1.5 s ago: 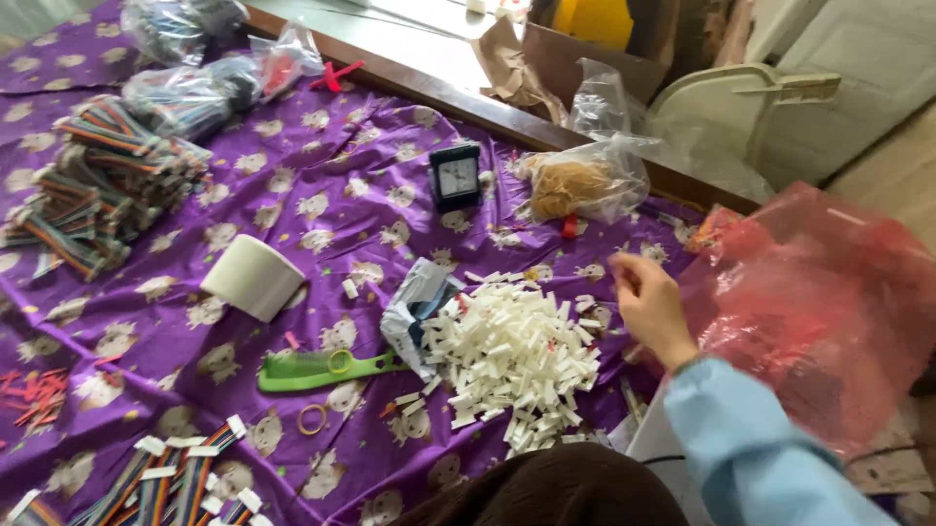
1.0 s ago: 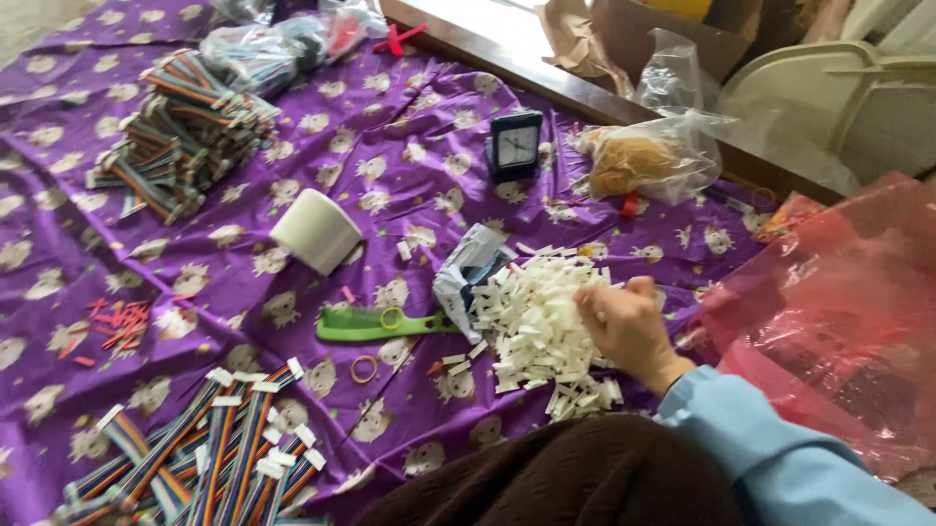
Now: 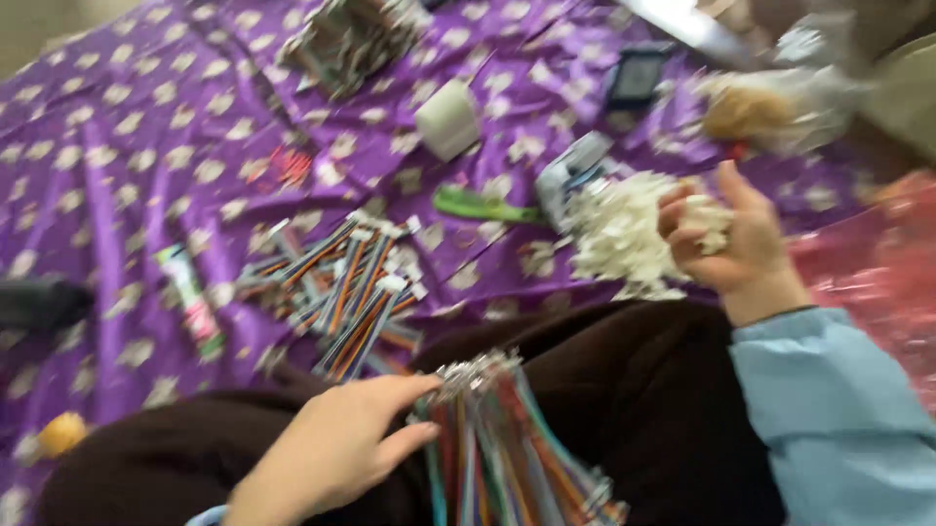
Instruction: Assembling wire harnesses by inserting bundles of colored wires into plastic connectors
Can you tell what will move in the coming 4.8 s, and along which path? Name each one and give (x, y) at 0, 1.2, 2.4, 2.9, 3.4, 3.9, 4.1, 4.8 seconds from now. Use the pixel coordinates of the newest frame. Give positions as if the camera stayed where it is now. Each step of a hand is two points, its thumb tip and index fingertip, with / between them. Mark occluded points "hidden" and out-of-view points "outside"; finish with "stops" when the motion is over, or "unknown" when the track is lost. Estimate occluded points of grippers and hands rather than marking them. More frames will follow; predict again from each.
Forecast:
handful of white plastic connectors: (706, 224) (653, 453) (643, 492) (573, 485) (565, 455) (556, 421) (559, 420) (546, 447)
rainbow ribbon cable: hidden hidden (542, 373) (480, 389) (458, 433) (478, 432) (457, 491) (465, 503)
left hand: (425, 435)/(431, 385) (551, 481)/(541, 451) (536, 474)/(542, 417) (481, 377)/(501, 381) (426, 363)/(457, 350) (483, 441)/(493, 444) (487, 445)/(504, 453) (494, 455)/(514, 450)
right hand: (726, 160)/(696, 179) (624, 403)/(606, 420) (595, 470)/(584, 498) (526, 492)/(502, 487) outside (505, 425)/(496, 426) (511, 422)/(496, 430) (511, 397)/(489, 434)

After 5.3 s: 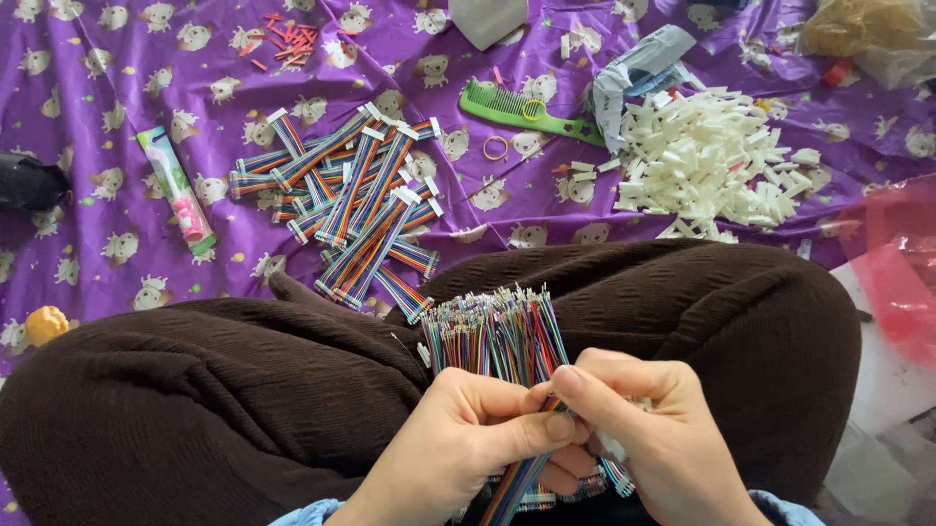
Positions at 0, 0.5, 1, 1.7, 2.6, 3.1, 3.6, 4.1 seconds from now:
handful of white plastic connectors: (622, 434) (618, 442) (611, 435) (620, 437) (617, 403) (597, 418) (600, 427) (604, 415)
rainbow ribbon cable: (515, 482) (516, 478) (499, 474) (512, 411) (574, 405) (482, 450) (452, 450) (457, 457)
left hand: (565, 426)/(582, 445) (560, 433)/(581, 429) (555, 411)/(568, 422) (549, 401)/(563, 396) unknown
right hand: (570, 379)/(544, 419) (587, 374)/(552, 410) (578, 368)/(541, 394) (588, 371)/(599, 421) (629, 384)/(593, 369) (563, 389)/(537, 380) (565, 398)/(525, 378) (575, 393)/(556, 370)

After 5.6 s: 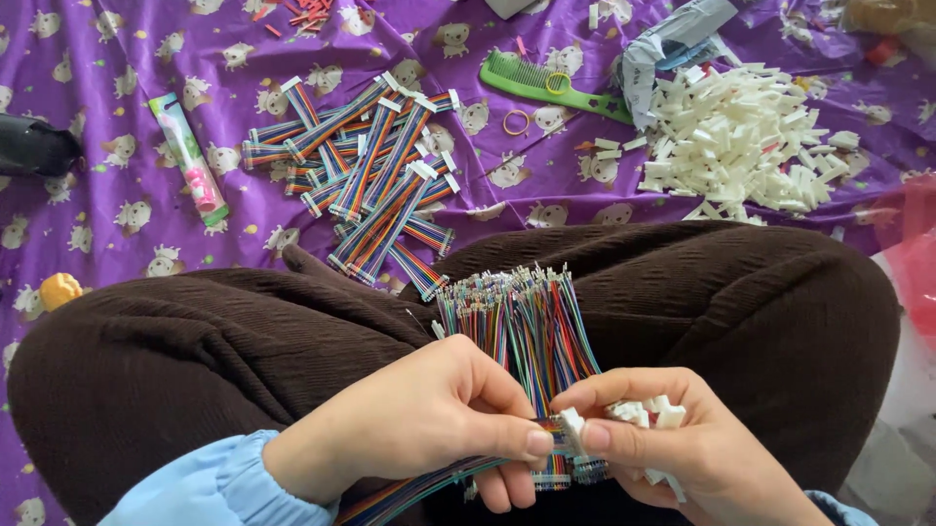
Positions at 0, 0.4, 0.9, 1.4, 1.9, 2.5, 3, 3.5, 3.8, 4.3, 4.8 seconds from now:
rainbow ribbon cable: (446, 475) (446, 480) (444, 480) (447, 475) (458, 480) (466, 477) (457, 479) (456, 476) (457, 480) stops
white plastic connector: (572, 430) (573, 425) (573, 425) (576, 425) (584, 393) (583, 421) (579, 432) (575, 436) (575, 447) (575, 445) (576, 434)
left hand: (537, 451)/(527, 474) (541, 450)/(532, 478) (538, 451)/(534, 476) (540, 452)/(535, 475) (546, 437)/(543, 467) (541, 461)/(547, 481) (542, 458)/(537, 483) (537, 462)/(536, 484) (536, 472)/(534, 491) (536, 469)/(538, 489) (542, 455)/(534, 482)
right hand: (594, 434)/(567, 416) (597, 431)/(569, 412) (593, 443)/(571, 420) (599, 439)/(576, 417) (606, 404)/(582, 366) (606, 427)/(579, 411) (605, 436)/(576, 419) (600, 447)/(576, 427) (596, 449)/(571, 442) (599, 451)/(574, 427) (601, 436)/(576, 419)

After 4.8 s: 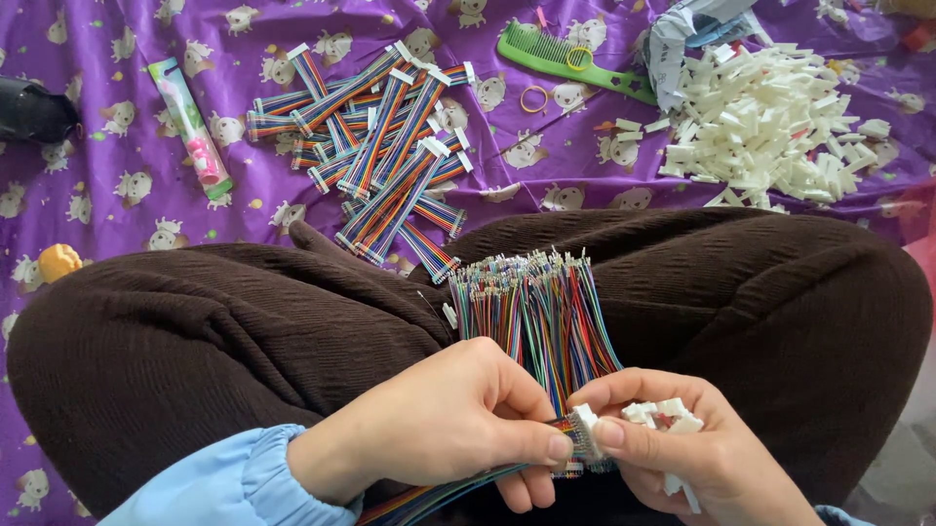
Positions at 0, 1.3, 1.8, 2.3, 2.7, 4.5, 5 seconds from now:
handful of white plastic connectors: (664, 425) (650, 422) (638, 420) (647, 411) (642, 419) (721, 503) (718, 456)
rainbow ribbon cable: (465, 481) (449, 485) (445, 468) (447, 461) (458, 453) (423, 202) (423, 202)
white plastic connector: (586, 430) (573, 419) (568, 413) (573, 405) (567, 406) (457, 141) (457, 141)
left hand: (557, 453)/(548, 480) (545, 447)/(539, 479) (532, 437)/(527, 470) (546, 433)/(538, 453) (537, 433)/(515, 440) (682, 381)/(705, 392) (631, 451)/(628, 398)
right hand: (612, 433)/(586, 414) (585, 436)/(566, 417) (579, 431)/(571, 414) (587, 419)/(575, 403) (584, 414)/(570, 391) (733, 474)/(667, 485) (650, 415)/(636, 454)

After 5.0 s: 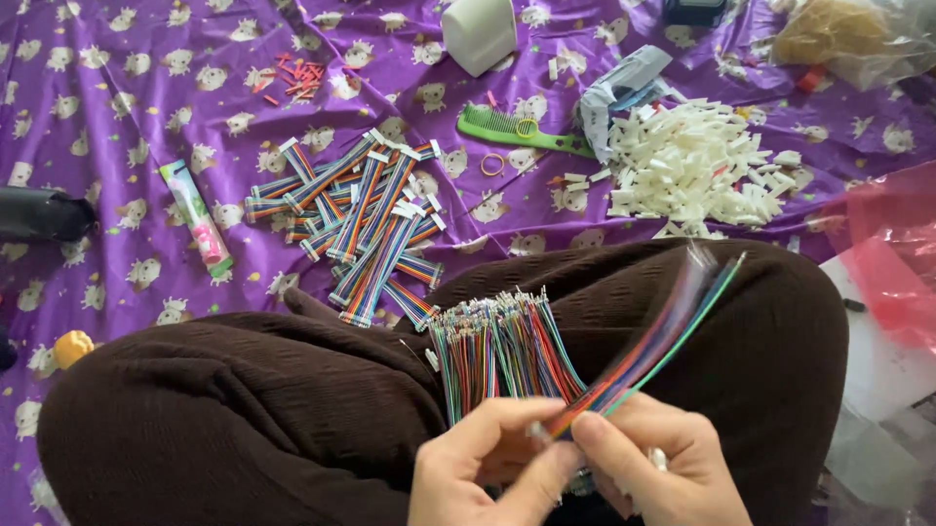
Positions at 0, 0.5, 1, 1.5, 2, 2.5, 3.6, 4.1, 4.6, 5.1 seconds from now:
handful of white plastic connectors: (657, 460) (630, 430) (622, 440) (604, 444) (601, 468) (615, 454) (593, 481) (639, 407) (591, 478) (602, 446)
rainbow ribbon cable: (646, 355) (589, 323) (559, 331) (508, 347) (487, 372) (507, 353) (490, 384) (541, 478) (504, 400) (522, 352)
left hand: (571, 465)/(563, 417) (540, 438)/(563, 426) (543, 422)/(571, 393) (536, 393)/(562, 392) (458, 316)/(488, 312) (529, 406)/(559, 402) (445, 310)/(477, 303) (559, 441)/(581, 458) (496, 334)/(514, 347) (533, 422)/(559, 405)
right hand: (594, 431)/(588, 471) (577, 430)/(561, 384) (564, 456)/(551, 450) (555, 460)/(563, 470) (548, 490)/(552, 498) (560, 467)/(574, 482) (536, 498)/(534, 496) (558, 402)/(541, 406) (534, 519)/(519, 511) (542, 462)/(573, 491)

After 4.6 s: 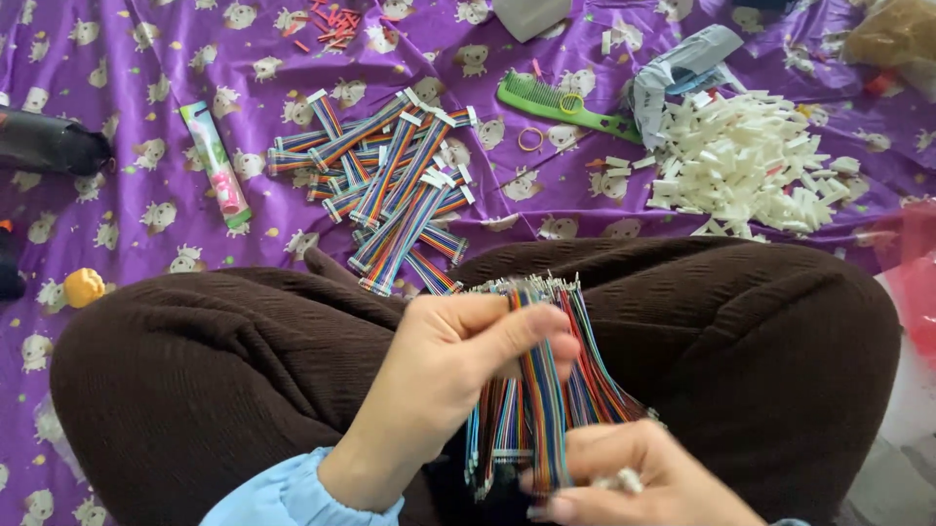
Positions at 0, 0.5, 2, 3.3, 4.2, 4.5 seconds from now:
handful of white plastic connectors: (619, 481) (632, 450) (684, 418) (646, 422) (638, 440) (639, 444)
rainbow ribbon cable: (540, 392) (559, 343) (547, 476) (529, 462) stops
left hand: (548, 323)/(562, 338) (571, 418)/(597, 404) (605, 444)/(621, 449) (573, 445)/(583, 459) (573, 427)/(588, 438) (572, 438)/(588, 447)
right hand: (556, 515)/(538, 505) (566, 458)/(595, 491) (617, 379)/(597, 413) (621, 386)/(576, 374) (605, 414)/(599, 404) (606, 449)/(565, 410)

